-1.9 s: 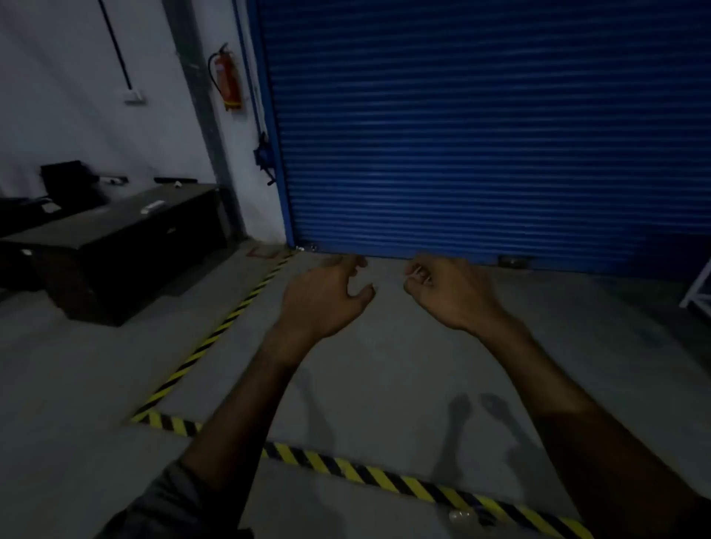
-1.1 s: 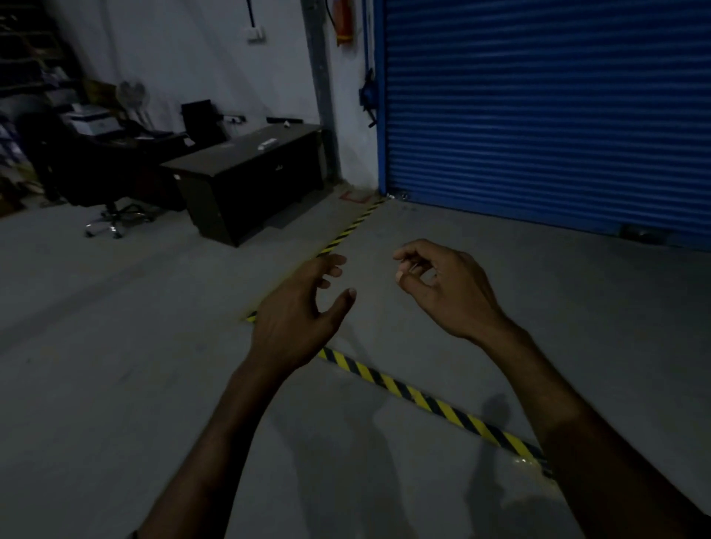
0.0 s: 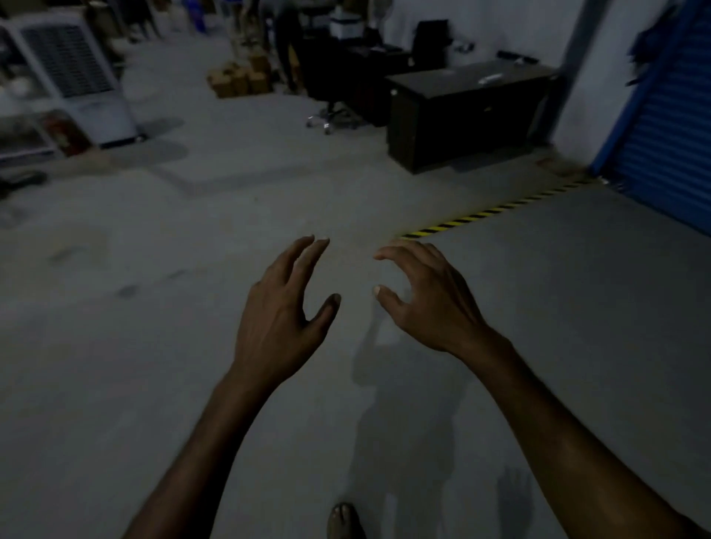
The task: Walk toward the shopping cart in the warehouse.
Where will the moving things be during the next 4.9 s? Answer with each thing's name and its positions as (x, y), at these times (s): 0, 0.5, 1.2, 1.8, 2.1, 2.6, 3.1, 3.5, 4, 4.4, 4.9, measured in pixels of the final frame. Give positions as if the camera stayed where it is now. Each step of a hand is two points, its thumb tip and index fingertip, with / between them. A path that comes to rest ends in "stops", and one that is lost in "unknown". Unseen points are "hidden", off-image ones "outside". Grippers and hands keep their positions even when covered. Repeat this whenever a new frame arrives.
left hand: (330, 298)/(311, 240) (29, 417)/outside outside outside outside outside outside unknown
right hand: (376, 290)/(375, 260) (98, 381)/(87, 335) outside outside outside outside outside unknown

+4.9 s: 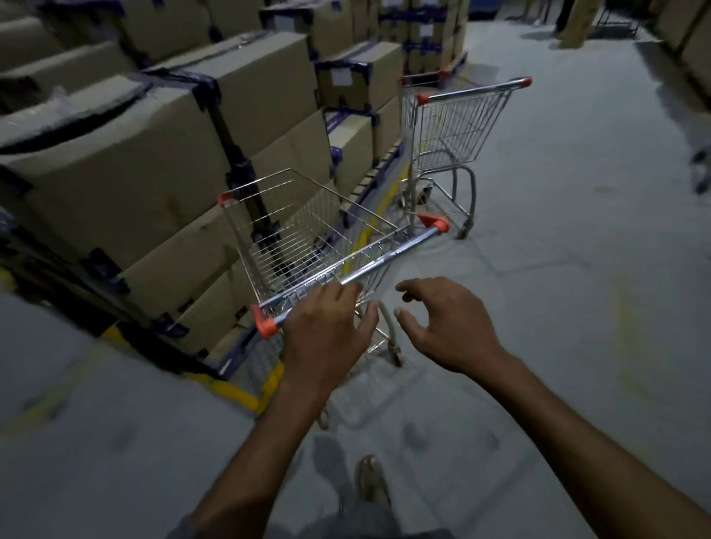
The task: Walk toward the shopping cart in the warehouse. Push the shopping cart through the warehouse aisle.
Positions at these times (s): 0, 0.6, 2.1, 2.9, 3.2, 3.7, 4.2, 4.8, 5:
wire shopping cart with red handle ends: (317, 258) (317, 266) (316, 304) (325, 339) (332, 372) (334, 423) (313, 530) outside outside
left hand: (370, 298)/(356, 286) (354, 283)/(343, 248) (408, 377)/(387, 360) (499, 481)/(434, 428) outside/(488, 497) outside outside outside unknown
right hand: (400, 311)/(401, 288) (380, 292)/(367, 260) (431, 355)/(426, 342) (519, 443)/(462, 401) (580, 505)/(510, 456) outside outside outside outside

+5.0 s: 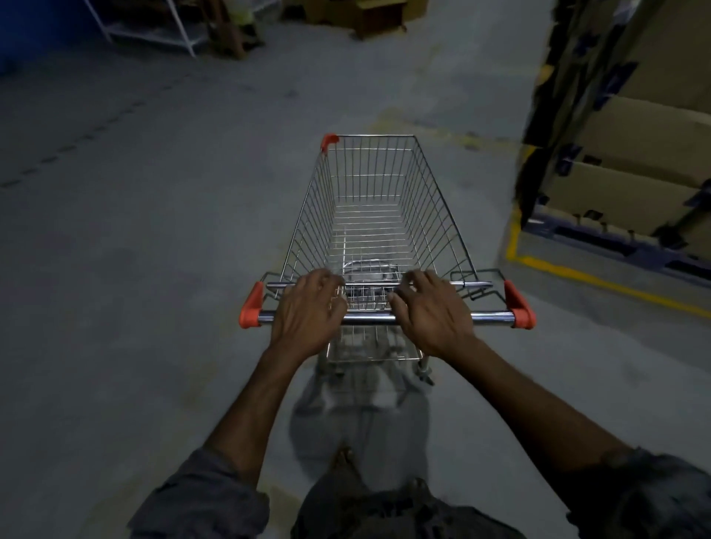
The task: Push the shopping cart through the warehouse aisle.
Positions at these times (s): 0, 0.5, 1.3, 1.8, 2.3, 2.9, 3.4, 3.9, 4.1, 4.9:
wire shopping cart with red handle ends: (372, 233) (296, 208) (189, 151) (142, 106) (90, 91) (54, 86) (40, 65) (35, 45) (34, 40) (34, 8)
left hand: (340, 299)/(340, 282) (271, 267)/(272, 250) (190, 188)/(186, 189) (157, 153)/(152, 160) (115, 134)/(114, 143) (78, 132)/(65, 115) (65, 107)/(60, 99) (59, 82)/(46, 70) (58, 72)/(43, 58) (59, 30)/(50, 28)
right hand: (393, 293)/(399, 298) (318, 259)/(321, 246) (208, 187)/(219, 173) (162, 150)/(179, 150) (115, 123)/(131, 129) (104, 121)/(103, 112) (89, 95)/(95, 94) (80, 70)/(87, 75) (82, 63)/(87, 66) (78, 27)/(78, 28)

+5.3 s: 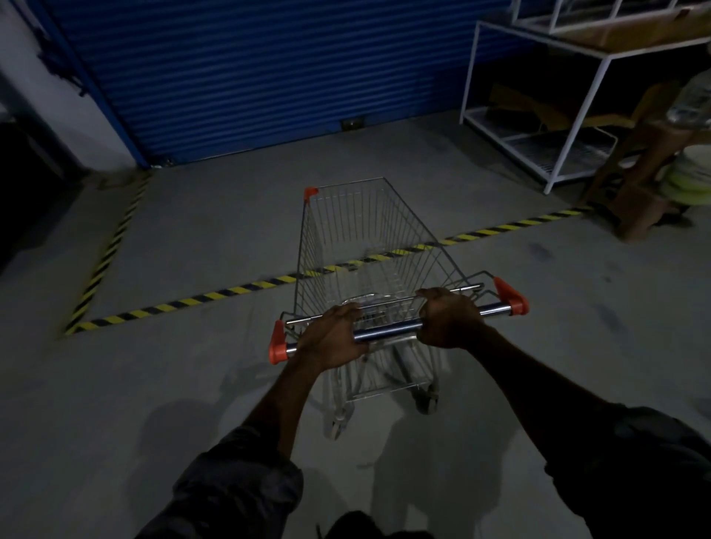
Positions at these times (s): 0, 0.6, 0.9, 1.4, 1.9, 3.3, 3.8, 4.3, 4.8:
wire shopping cart with red handle ends: (364, 264) (380, 201) (384, 174) (386, 144) (372, 123) (345, 98) (339, 95) (339, 104) (339, 104)
left hand: (373, 341)/(362, 305) (388, 239)/(382, 220) (393, 204)/(388, 187) (396, 159)/(389, 146) (383, 133)/(375, 123) (341, 105)/(340, 106) (327, 109)/(327, 97) (338, 98)/(334, 85) (367, 98)/(368, 89)
right hand: (426, 336)/(430, 323) (427, 234)/(430, 230) (427, 199)/(429, 193) (422, 149)/(421, 148) (406, 127)/(405, 124) (362, 99)/(363, 98) (358, 105)/(356, 88) (366, 98)/(370, 82) (389, 96)/(394, 88)

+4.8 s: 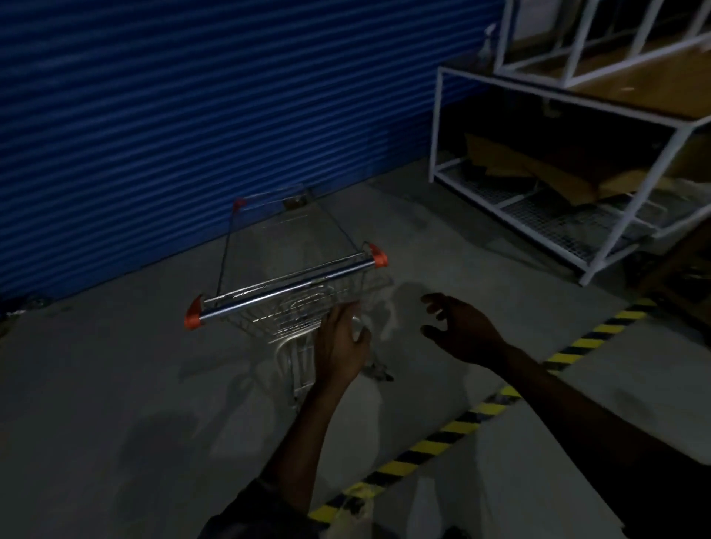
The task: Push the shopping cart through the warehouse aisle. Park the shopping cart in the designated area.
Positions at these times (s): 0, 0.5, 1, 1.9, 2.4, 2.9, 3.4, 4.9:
left hand: (366, 335)/(362, 308) (430, 376)/(434, 337) outside/(677, 512) unknown
right hand: (421, 330)/(425, 299) (469, 401)/(490, 376) outside unknown

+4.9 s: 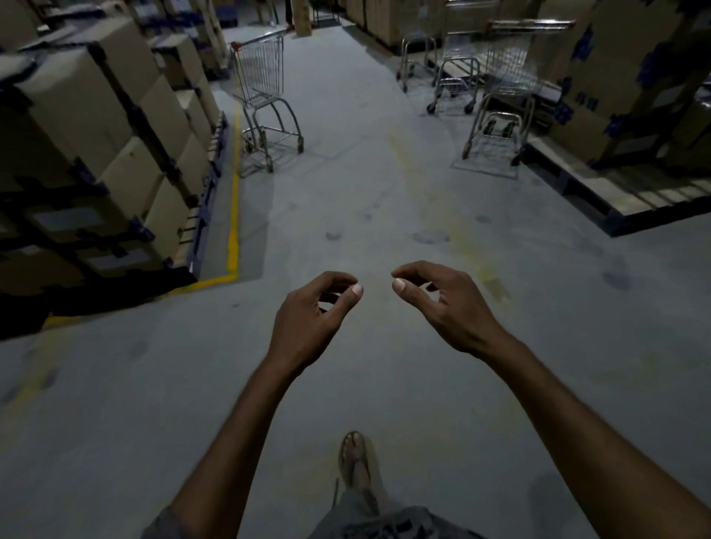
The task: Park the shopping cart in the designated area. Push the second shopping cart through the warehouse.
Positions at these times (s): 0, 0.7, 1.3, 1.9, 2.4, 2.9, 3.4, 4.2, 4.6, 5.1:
left hand: (357, 286)/(357, 286) (336, 143)/(336, 145) (388, 85)/(386, 84) (405, 54)/(404, 54) (422, 43)/(424, 38) (441, 25)/(442, 20) (456, 15)/(457, 11) (495, 4)/outside (511, 2)/outside (520, 19)/(524, 14)
right hand: (399, 278)/(395, 275) (361, 144)/(361, 149) (404, 81)/(404, 88) (417, 55)/(418, 61) (434, 38)/(435, 43) (452, 21)/(453, 25) (463, 14)/(464, 18) (503, 2)/(506, 5) (518, 4)/(521, 3) (528, 21)/(533, 19)

